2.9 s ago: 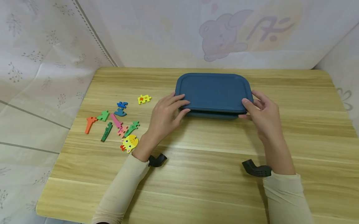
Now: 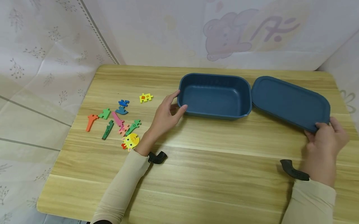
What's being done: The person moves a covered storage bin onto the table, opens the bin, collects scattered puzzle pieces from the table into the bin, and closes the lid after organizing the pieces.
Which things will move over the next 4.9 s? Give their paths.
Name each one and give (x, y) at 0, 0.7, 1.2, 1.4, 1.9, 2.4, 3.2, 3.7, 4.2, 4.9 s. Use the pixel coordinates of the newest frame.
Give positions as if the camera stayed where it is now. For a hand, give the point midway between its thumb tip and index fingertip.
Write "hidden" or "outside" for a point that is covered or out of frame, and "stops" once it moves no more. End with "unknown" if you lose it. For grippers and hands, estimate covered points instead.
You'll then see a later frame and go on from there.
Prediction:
right hand: (335, 122) (335, 120) (331, 118) (329, 118) (296, 98) (260, 91) (258, 95) stops

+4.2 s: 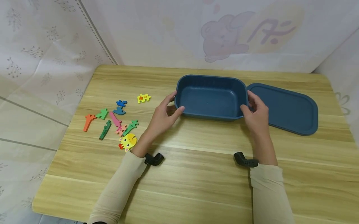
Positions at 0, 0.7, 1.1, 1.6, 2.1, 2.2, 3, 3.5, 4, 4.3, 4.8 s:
long light green puzzle piece: (131, 127) (131, 127) (131, 127) (131, 127) (131, 127) (131, 127) (131, 127) (136, 125) stops
left hand: (186, 100) (185, 101) (185, 102) (185, 102) (175, 108) (171, 110) (150, 122) (145, 124) stops

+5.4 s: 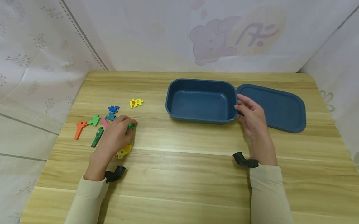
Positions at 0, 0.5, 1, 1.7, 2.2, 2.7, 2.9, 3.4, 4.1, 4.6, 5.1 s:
long light green puzzle piece: (130, 128) (129, 123) (132, 115) (137, 109) (141, 106) (144, 106) (146, 106) (150, 103) (157, 98) (161, 96) (165, 97)
left hand: (139, 128) (139, 122) (142, 115) (146, 108) (149, 105) (152, 101) (153, 100) (158, 97) (164, 92) (167, 90) (171, 90)

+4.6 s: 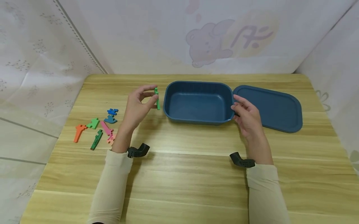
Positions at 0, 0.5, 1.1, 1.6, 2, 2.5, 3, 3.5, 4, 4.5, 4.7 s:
long light green puzzle piece: (158, 98) (162, 99) (168, 100) (172, 101) (174, 101) (178, 101) (181, 99) (183, 108) stops
left hand: (164, 92) (168, 92) (173, 93) (178, 94) (182, 96) (188, 99) (188, 101) (186, 99) (177, 96) (164, 93) (161, 93)

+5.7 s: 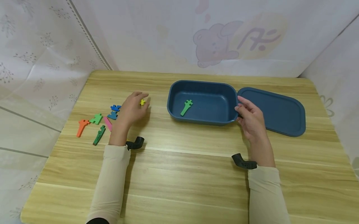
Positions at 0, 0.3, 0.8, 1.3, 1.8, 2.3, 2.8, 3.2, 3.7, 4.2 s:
yellow puzzle piece with orange spot: (142, 102) (142, 102) (143, 102) (143, 102) (143, 102) (144, 100) (144, 97) (148, 95) (154, 96) (157, 94)
left hand: (155, 99) (154, 101) (152, 102) (150, 103) (150, 102) (152, 100) (154, 96) (157, 94) (162, 92) (164, 89)

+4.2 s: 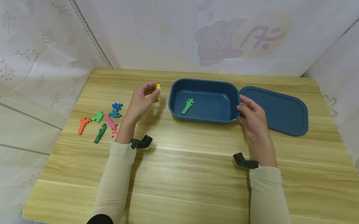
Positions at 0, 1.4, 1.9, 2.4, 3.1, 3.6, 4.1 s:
yellow puzzle piece with orange spot: (158, 92) (171, 92) (176, 93) (177, 93) (181, 95) (185, 98) (188, 106)
left hand: (166, 87) (179, 87) (185, 88) (189, 91) (191, 93) stops

